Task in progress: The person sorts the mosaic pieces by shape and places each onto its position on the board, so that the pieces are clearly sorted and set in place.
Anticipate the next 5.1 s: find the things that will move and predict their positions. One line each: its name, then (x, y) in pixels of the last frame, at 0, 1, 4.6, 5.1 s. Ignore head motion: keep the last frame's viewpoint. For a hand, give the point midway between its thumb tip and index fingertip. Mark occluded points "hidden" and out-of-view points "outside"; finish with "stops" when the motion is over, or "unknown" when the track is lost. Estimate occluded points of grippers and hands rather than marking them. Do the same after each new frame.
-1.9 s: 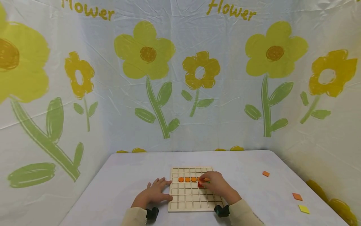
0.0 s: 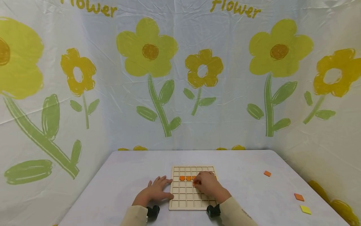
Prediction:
right hand: (195, 186) (214, 186) unknown

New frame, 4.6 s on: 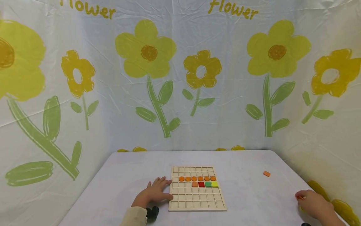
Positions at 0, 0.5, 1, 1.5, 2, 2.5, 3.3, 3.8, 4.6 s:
orange square tile: hidden hidden hidden (269, 190) (250, 184) (236, 182) (216, 180) (207, 181) (194, 183)

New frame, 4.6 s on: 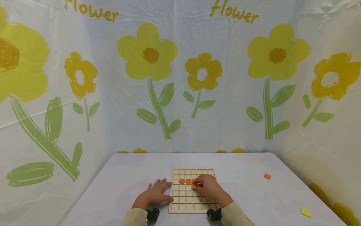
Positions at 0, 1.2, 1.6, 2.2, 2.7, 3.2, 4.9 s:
right hand: (194, 187) (188, 188) (189, 189) (197, 187) (212, 189) (231, 191) (287, 204)

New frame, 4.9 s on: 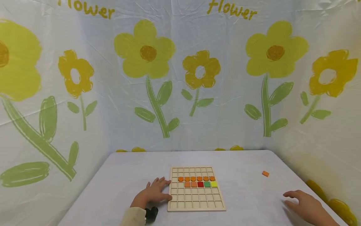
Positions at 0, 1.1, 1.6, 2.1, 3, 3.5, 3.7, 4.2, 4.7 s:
yellow square tile: hidden hidden hidden (289, 203) (250, 186) (234, 185) (228, 184) (215, 184) (205, 184)

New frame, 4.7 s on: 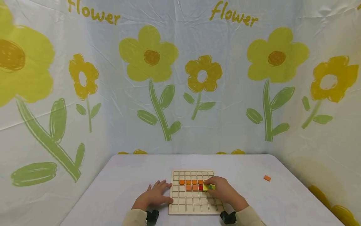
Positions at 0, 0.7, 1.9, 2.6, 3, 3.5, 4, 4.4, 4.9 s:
yellow square tile: (206, 187) (193, 187) (181, 188) stops
right hand: (206, 190) (194, 188) (183, 189) (183, 190) (186, 190) (195, 189) (207, 186) (218, 184) (236, 183)

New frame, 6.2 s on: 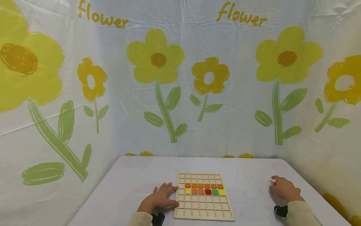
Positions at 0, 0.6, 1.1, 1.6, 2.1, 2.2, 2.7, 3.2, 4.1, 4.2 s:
orange square tile: hidden (275, 184) (270, 184) (258, 184) (246, 183) (243, 183) (230, 186) (214, 185) (195, 186) (194, 185)
right hand: (274, 185) (276, 188) (271, 189) (258, 187) (245, 187) (242, 188) (228, 189) (211, 187) (192, 189) (191, 189)

